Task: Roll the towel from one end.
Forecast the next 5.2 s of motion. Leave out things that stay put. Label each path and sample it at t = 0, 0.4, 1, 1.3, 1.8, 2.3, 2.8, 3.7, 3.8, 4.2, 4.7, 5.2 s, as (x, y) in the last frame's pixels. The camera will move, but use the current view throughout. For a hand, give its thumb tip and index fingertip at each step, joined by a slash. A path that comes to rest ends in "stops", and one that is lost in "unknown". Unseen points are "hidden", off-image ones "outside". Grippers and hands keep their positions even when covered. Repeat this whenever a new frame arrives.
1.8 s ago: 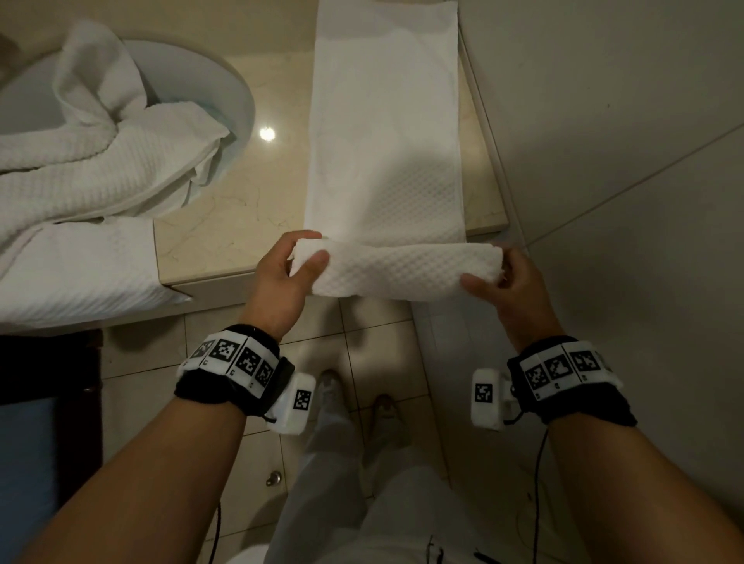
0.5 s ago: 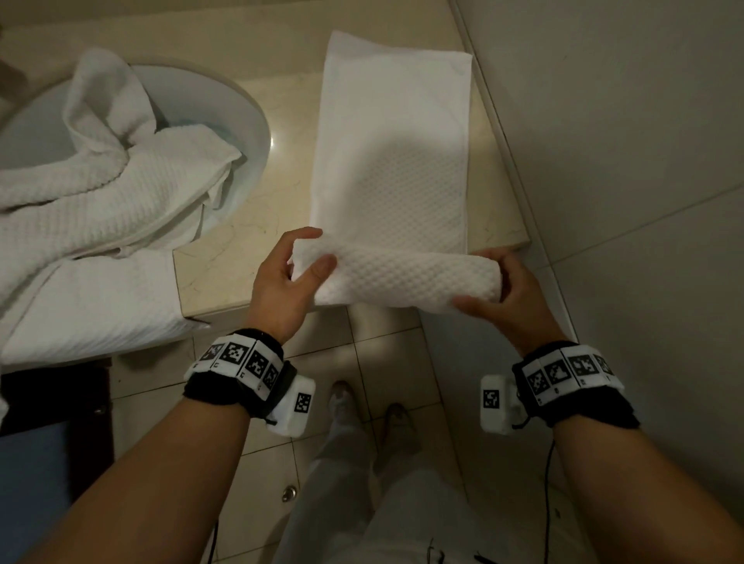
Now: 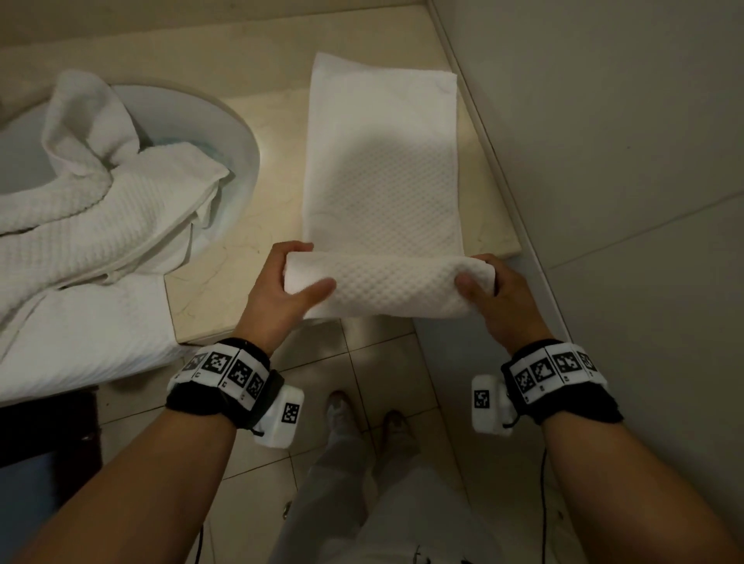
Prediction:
white textured towel: (384, 238) (382, 232) (378, 205) (383, 196) (388, 180) (386, 151) (389, 143) (393, 136) (394, 137) (396, 136) (394, 139) (387, 145)
left hand: (334, 283)/(313, 248) (328, 288)/(306, 240) (303, 202)/(304, 222) (334, 238)/(300, 169) (311, 173)/(309, 156) (322, 162)/(301, 126) (316, 141)/(317, 148) (346, 124)/(327, 87) (352, 135)/(329, 82) (353, 131)/(334, 105) (327, 95)/(322, 130) (316, 81)/(308, 124)
right hand: (458, 273)/(458, 269) (462, 254)/(464, 246) (433, 266)/(442, 241) (445, 223)/(450, 213) (442, 221)/(447, 181) (438, 181)/(446, 158) (440, 153)/(452, 135) (440, 140)/(449, 128) (446, 140)/(451, 133) (451, 130)/(457, 125) (441, 156)/(458, 125) (430, 158)/(442, 154)

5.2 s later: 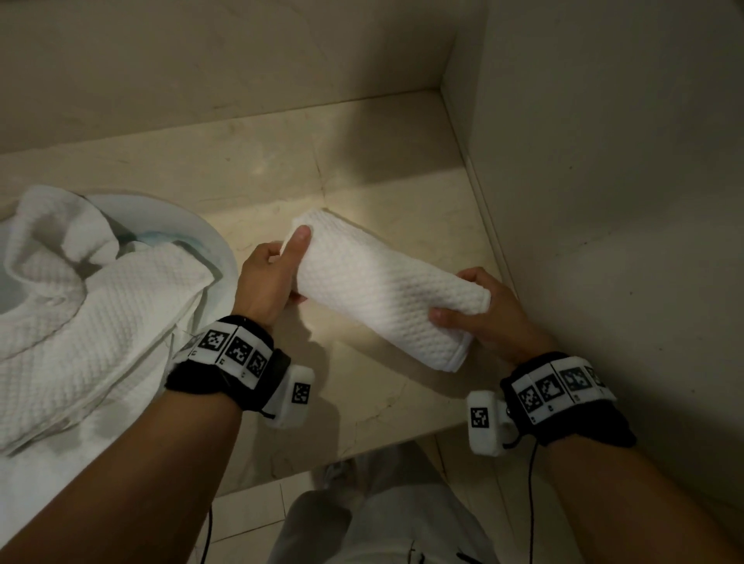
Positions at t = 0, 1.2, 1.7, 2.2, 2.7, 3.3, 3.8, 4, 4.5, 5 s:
white textured towel: (384, 288) (335, 294) (208, 349) outside outside outside outside outside outside outside
left hand: (300, 222)/(295, 249) (352, 278)/(333, 254) (231, 347)/(196, 276) outside outside outside outside outside outside outside
right hand: (432, 318)/(448, 293) (360, 374)/(342, 342) (168, 324)/(199, 266) outside outside outside outside outside outside outside

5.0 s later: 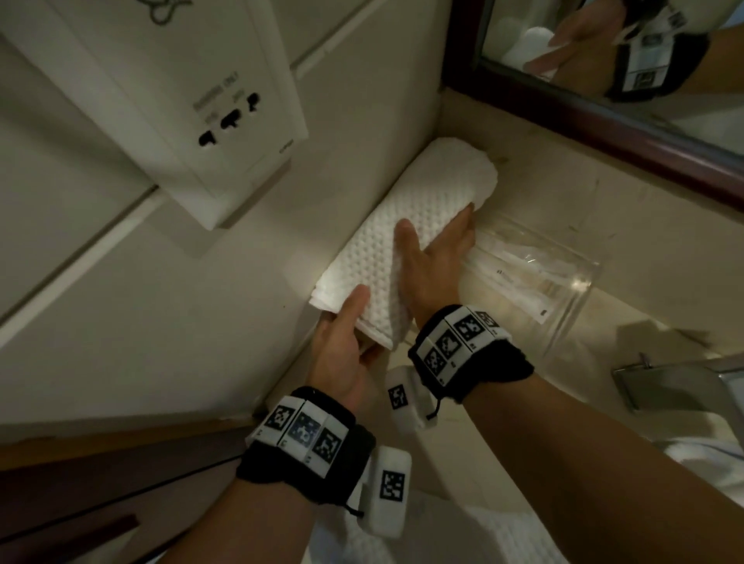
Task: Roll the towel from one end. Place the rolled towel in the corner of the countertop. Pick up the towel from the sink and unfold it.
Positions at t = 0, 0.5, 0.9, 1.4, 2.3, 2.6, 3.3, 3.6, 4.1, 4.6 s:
white textured towel with flower emblem: (465, 535) (465, 535) (465, 535) (465, 535) (583, 549) (575, 541) (579, 552) (580, 562) outside outside
left hand: (362, 288)/(364, 280) (362, 293)/(362, 287) (411, 351)/(410, 357) (698, 532)/(700, 546) outside outside outside outside outside outside
right hand: (407, 219)/(471, 205) (411, 221)/(466, 207) (483, 334)/(483, 334) (706, 546)/(706, 563) outside outside outside outside outside outside

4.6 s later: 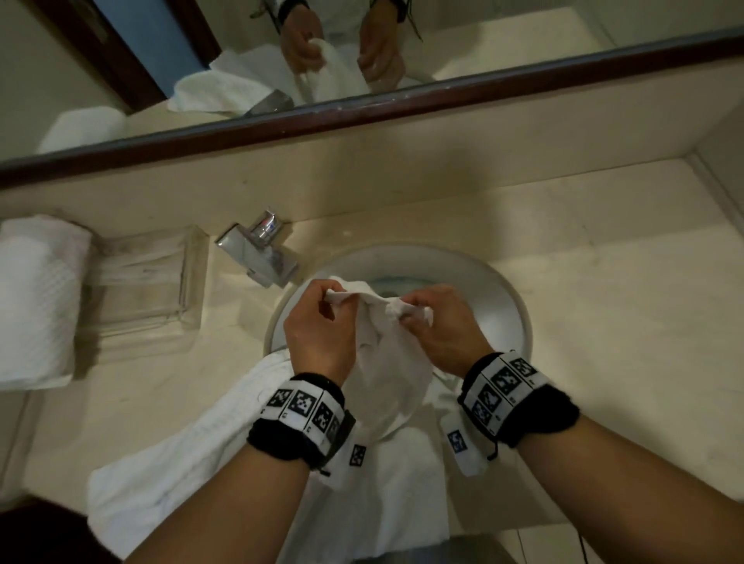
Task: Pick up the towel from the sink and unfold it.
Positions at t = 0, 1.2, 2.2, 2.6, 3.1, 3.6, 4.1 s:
white textured towel with flower emblem: (366, 395) outside hidden hidden hidden outside outside
left hand: (345, 291)/(346, 297) (400, 530)/(416, 553) unknown
right hand: (399, 313)/(392, 309) (464, 512)/(417, 512) unknown

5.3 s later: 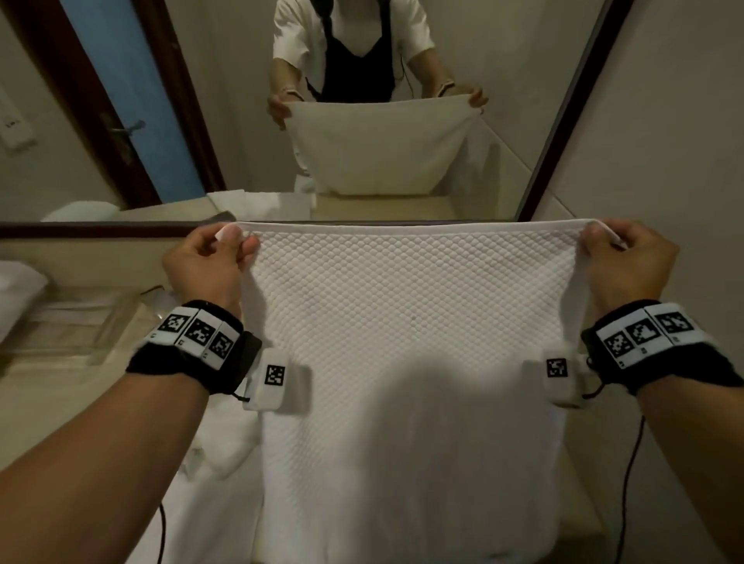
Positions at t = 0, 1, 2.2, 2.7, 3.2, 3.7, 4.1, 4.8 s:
white textured towel with flower emblem: (409, 401) (393, 408) (399, 429) (398, 438) (397, 437) (401, 433) stops
left hand: (232, 229)/(237, 226) (292, 295)/(293, 289) (306, 393)/(297, 386) (318, 477)/(319, 475) (327, 478)/(328, 477) stops
right hand: (594, 226)/(587, 225) (469, 285)/(471, 282) (495, 393)/(498, 394) (514, 492)/(527, 490) (536, 493)/(535, 498) (574, 520)/(564, 510) (556, 531)/(562, 522) (587, 544)/(582, 522)

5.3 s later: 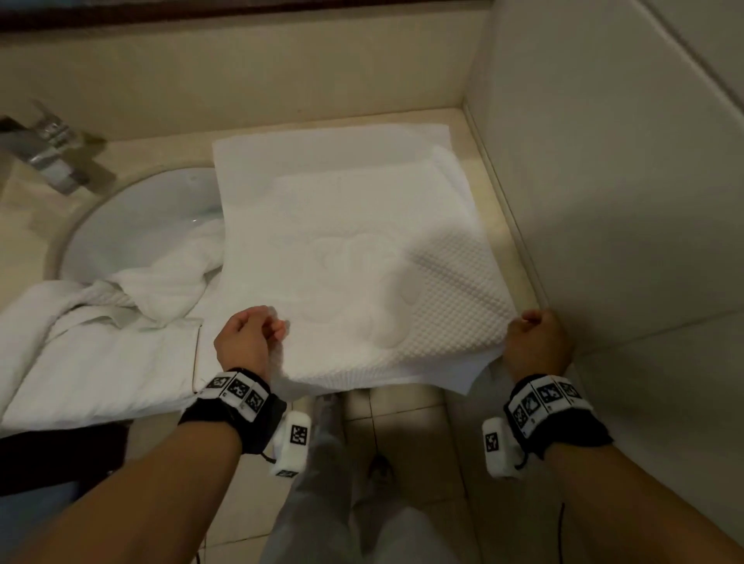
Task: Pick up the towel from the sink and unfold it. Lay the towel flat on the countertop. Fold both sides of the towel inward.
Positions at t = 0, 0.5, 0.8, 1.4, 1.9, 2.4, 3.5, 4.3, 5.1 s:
white textured towel with flower emblem: (355, 270) (352, 274) (352, 274) (356, 276) (355, 263) (354, 255) (353, 254) (414, 235) (428, 261)
left hand: (267, 314)/(269, 314) (241, 236)/(243, 234) (225, 189)/(224, 187) (230, 164)/(231, 169) (224, 148)/(220, 149) (225, 134)/(221, 139) (268, 188)/(253, 198) (423, 138)/(415, 150) (445, 191)/(441, 200)
right hand: (524, 325)/(523, 317) (459, 216)/(461, 222) (448, 155)/(449, 161) (438, 142)/(442, 151) (435, 125)/(436, 126) (375, 99)/(385, 100) (282, 96)/(286, 112) (416, 77)/(425, 91) (437, 116)/(455, 111)

